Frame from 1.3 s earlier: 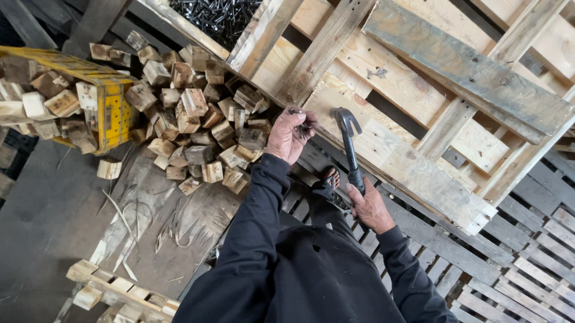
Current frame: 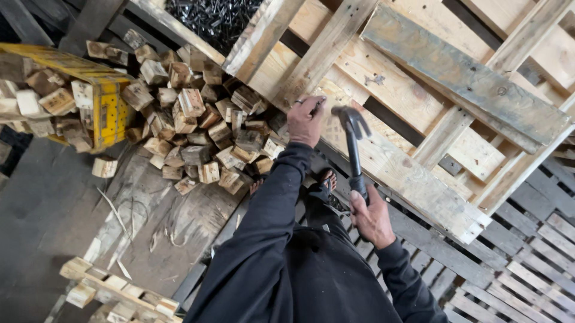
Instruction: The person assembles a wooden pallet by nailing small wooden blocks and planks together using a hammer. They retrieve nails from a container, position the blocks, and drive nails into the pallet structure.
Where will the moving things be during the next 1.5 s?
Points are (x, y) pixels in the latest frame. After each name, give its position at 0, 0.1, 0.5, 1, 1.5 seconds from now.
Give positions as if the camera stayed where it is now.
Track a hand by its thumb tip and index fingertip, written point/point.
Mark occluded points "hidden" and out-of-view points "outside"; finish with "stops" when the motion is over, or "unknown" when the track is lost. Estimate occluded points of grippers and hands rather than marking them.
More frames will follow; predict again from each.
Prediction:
claw hammer with black grip: (353, 151) (361, 144) (363, 138) (360, 155) (360, 158)
left hand: (324, 104)/(322, 97) (324, 104)/(323, 96) (324, 104)/(323, 99) (321, 103)/(319, 98) (283, 62)/(286, 71)
right hand: (352, 193)/(352, 193) (356, 189)/(358, 186) (357, 178)/(359, 180) (359, 193)/(359, 199) (356, 185)/(359, 191)

